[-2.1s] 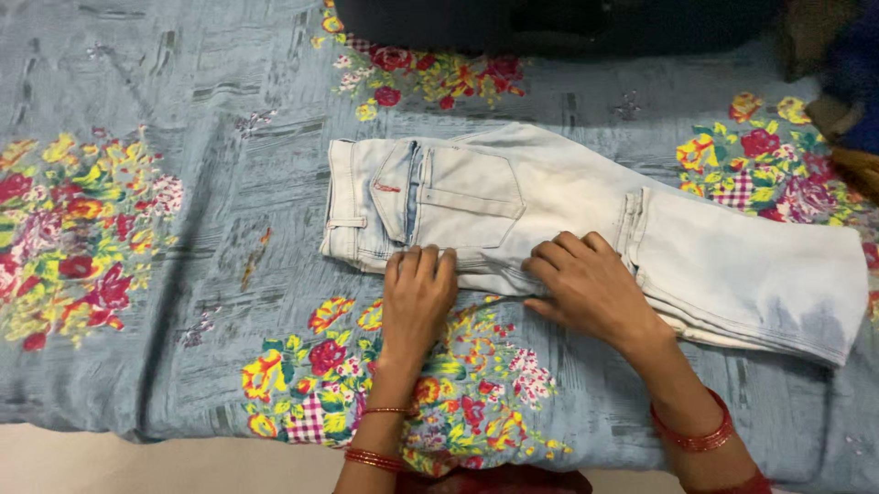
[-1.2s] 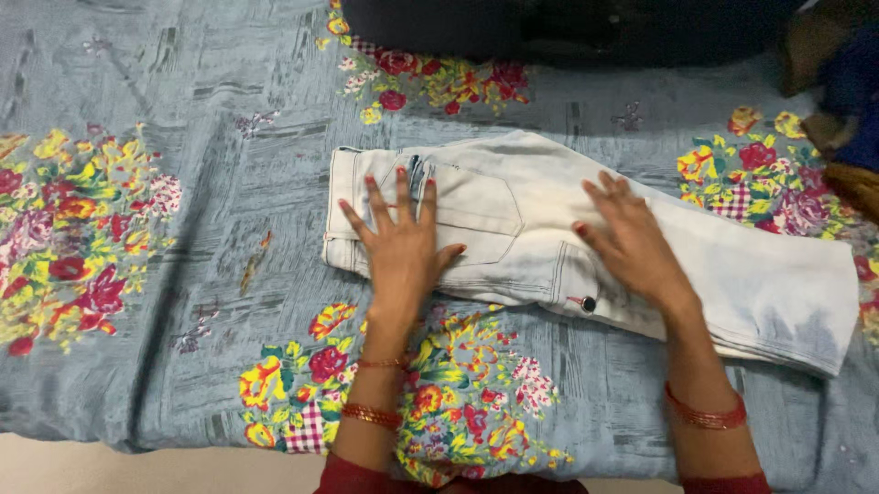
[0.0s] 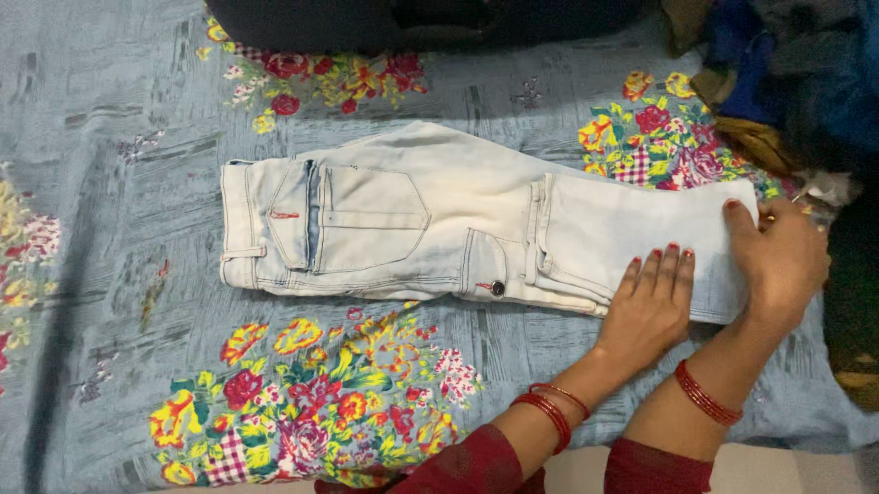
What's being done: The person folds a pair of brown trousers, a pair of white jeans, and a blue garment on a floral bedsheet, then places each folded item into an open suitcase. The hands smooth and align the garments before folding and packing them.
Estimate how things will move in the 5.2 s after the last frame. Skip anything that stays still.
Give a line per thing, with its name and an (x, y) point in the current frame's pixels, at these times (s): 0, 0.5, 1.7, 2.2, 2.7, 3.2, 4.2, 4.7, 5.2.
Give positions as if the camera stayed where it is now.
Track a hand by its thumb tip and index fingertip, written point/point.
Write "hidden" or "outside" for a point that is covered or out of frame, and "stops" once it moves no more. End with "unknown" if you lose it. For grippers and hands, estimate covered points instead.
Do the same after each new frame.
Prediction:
white faded jeans: (492, 224) (426, 207) (358, 219) (332, 213) (339, 206) (350, 211) (373, 218) (384, 210) (378, 216)
left hand: (677, 293)/(682, 252) (575, 263)/(538, 194) (324, 259)/(295, 228) (264, 249)/(179, 248) (431, 280)/(413, 242) (430, 288)/(428, 248) (360, 270)/(327, 258) (280, 265)/(260, 257) (341, 215)/(322, 182)
right hand: (732, 211)/(761, 217) (562, 129)/(584, 92) (389, 172)/(399, 153) (333, 153)/(342, 127) (457, 141)/(474, 148) (449, 160)/(477, 136) (413, 171)/(416, 134) (290, 149)/(300, 130) (339, 185)/(347, 137)

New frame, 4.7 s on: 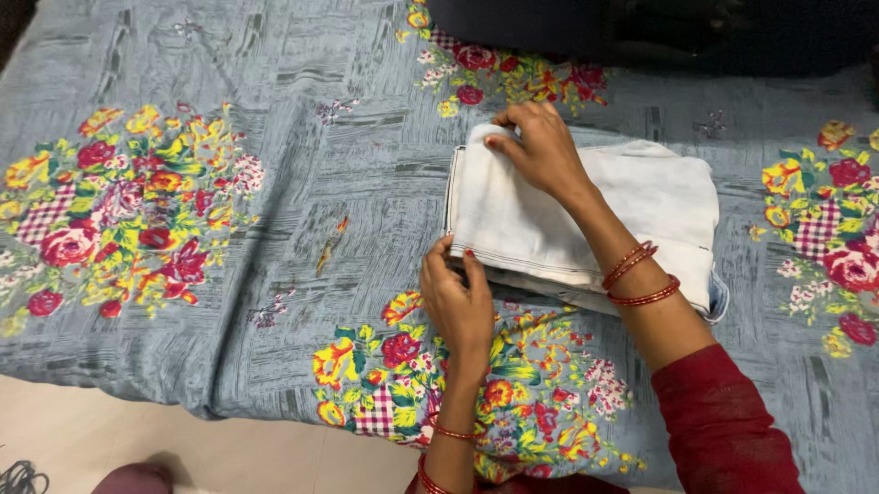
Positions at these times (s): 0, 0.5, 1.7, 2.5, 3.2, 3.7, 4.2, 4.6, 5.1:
white faded jeans: (584, 222) (579, 227) (574, 234) (583, 229) (608, 192) (586, 235) (586, 235) (586, 235) (572, 242)
left hand: (469, 253)/(448, 241) (537, 218)/(533, 183) (497, 179)/(461, 170) (498, 169)/(491, 163) (486, 195)/(492, 159) (461, 243)/(496, 233) (544, 301)/(527, 192) (474, 283)/(460, 262) (519, 295)/(508, 279)
right hand: (488, 145)/(499, 129) (539, 189)/(550, 144) (685, 199)/(692, 204) (684, 207)/(679, 197) (709, 251)/(717, 225) (732, 295)/(697, 266) (614, 282)/(668, 188) (671, 227)/(681, 186) (539, 183)/(550, 144)

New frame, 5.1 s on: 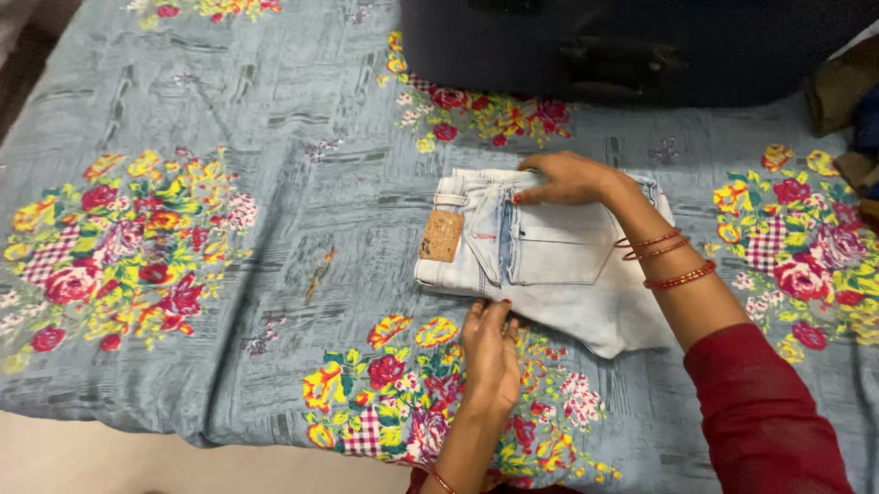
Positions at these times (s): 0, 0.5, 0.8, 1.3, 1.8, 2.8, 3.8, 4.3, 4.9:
white faded jeans: (549, 254) (543, 256) (547, 254) (574, 259) (599, 216) outside outside outside outside
left hand: (504, 305)/(493, 292) (507, 295)/(492, 281) (514, 297)/(494, 281) (520, 296)/(514, 266) (566, 282)/(542, 232) outside outside (465, 39)/(463, 31) (492, 35)/outside
right hand: (517, 201)/(526, 167) (534, 211)/(530, 179) (543, 216)/(543, 165) (601, 262)/(594, 200) (676, 210)/(673, 166) outside outside (565, 1)/outside (552, 37)/outside

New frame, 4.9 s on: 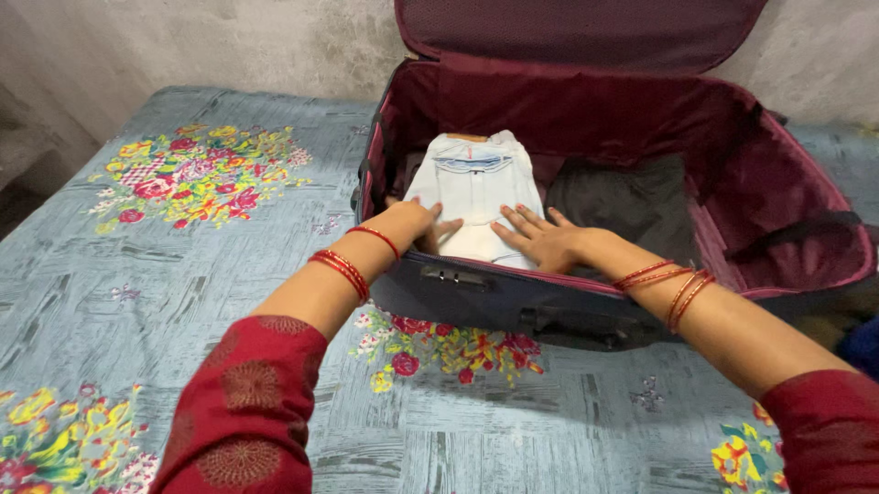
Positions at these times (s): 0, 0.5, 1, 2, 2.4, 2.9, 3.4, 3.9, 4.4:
left hand: (451, 257)/(457, 217) (488, 236)/(478, 206) (592, 226)/(587, 173) outside outside outside outside outside outside
right hand: (511, 276)/(491, 220) (509, 245)/(498, 206) (598, 226)/(604, 168) outside outside outside outside outside outside

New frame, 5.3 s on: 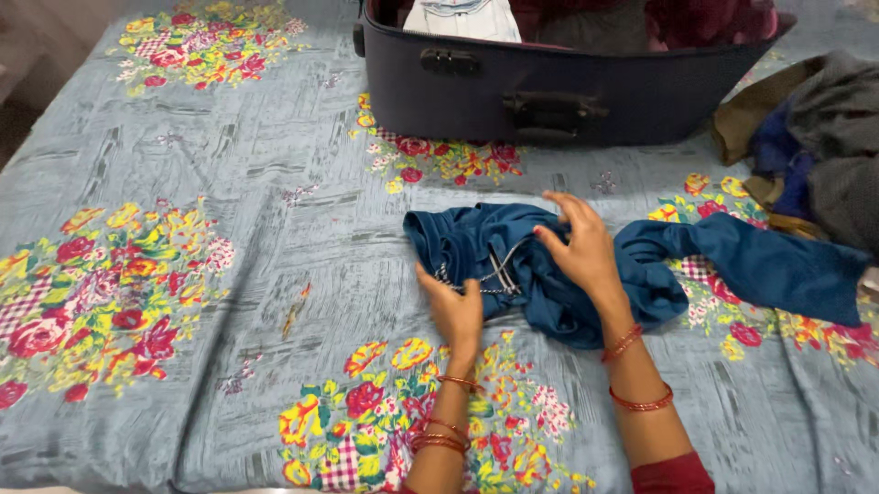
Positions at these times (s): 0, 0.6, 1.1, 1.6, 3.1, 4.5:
teal blue drawstring pants: (597, 272) (579, 287) (570, 284) (536, 264) (585, 265) (583, 270)
left hand: (472, 279)/(416, 265) (433, 263)/(415, 255) (466, 297)/(438, 226) (391, 270)/(361, 251) (553, 330)/(563, 305) (406, 312)/(371, 304)
right hand: (538, 231)/(547, 198) (571, 237)/(563, 238) (483, 262)/(450, 220) (458, 144)/(455, 104) (676, 243)/(685, 235) (463, 185)/(480, 161)

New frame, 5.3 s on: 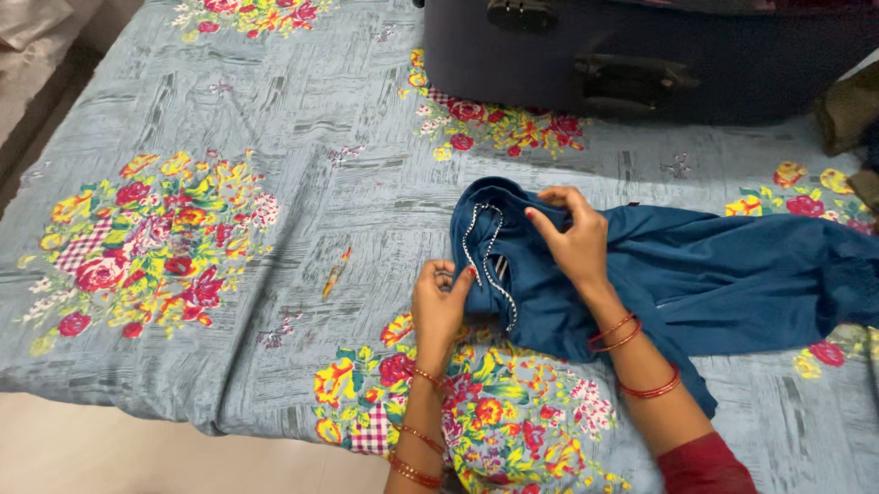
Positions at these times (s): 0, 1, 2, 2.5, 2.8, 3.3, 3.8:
teal blue drawstring pants: (646, 281) (660, 287) (659, 289) (646, 288) (633, 287) (631, 282) (607, 274)
left hand: (471, 270)/(454, 273) (479, 258)/(463, 254) (517, 293)/(487, 242) (450, 240)/(442, 243) (402, 242)/(397, 245) (361, 246)/(361, 249) (374, 222)/(369, 235)
right hand: (524, 214)/(540, 196) (494, 252)/(503, 229) (497, 277)/(498, 217) (543, 329)/(561, 280) (586, 348)/(606, 322) (654, 313)/(650, 296) (616, 237)/(614, 233)

